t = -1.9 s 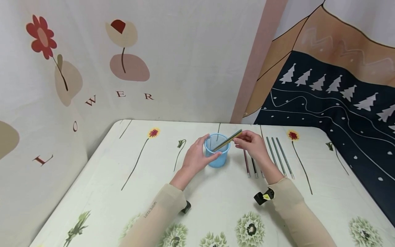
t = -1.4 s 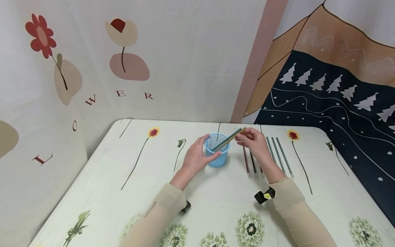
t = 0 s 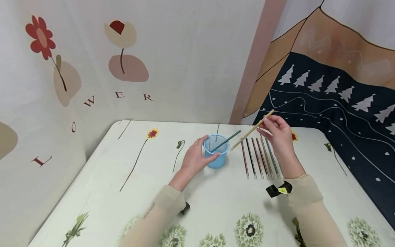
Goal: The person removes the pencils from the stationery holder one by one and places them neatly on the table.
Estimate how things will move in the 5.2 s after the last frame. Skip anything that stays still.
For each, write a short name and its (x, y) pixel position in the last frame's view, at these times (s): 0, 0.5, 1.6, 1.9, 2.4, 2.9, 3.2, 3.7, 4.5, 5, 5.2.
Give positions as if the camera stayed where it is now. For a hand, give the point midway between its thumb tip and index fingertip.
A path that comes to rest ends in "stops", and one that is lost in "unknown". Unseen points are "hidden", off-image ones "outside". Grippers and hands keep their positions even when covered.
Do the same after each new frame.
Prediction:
gold pencil: (252, 130) (263, 132) (285, 138) (290, 141) (297, 147) (297, 153) (296, 154) (293, 156) (290, 157) stops
right hand: (259, 118) (267, 115) (282, 120) (286, 123) (290, 129) (289, 134) (288, 137) (284, 140) (282, 144) stops

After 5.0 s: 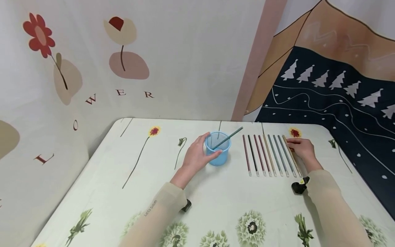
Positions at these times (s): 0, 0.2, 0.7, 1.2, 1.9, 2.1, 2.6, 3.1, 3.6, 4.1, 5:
right hand: (283, 142) (283, 142) (283, 141) (284, 141) (281, 137) (276, 135) (265, 132) (252, 133) (240, 133) (231, 135) (227, 133)

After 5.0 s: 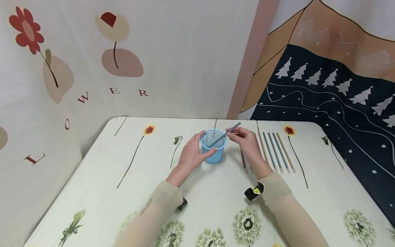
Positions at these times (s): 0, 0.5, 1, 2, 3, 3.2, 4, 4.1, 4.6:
teal pencil: (225, 134) (228, 132) (234, 127) (250, 125) (289, 133) (292, 136) (296, 146) (296, 147) (295, 150)
right hand: (222, 132) (228, 127) (234, 121) (251, 112) (285, 119) (287, 122) (290, 133) (289, 133) (287, 137)

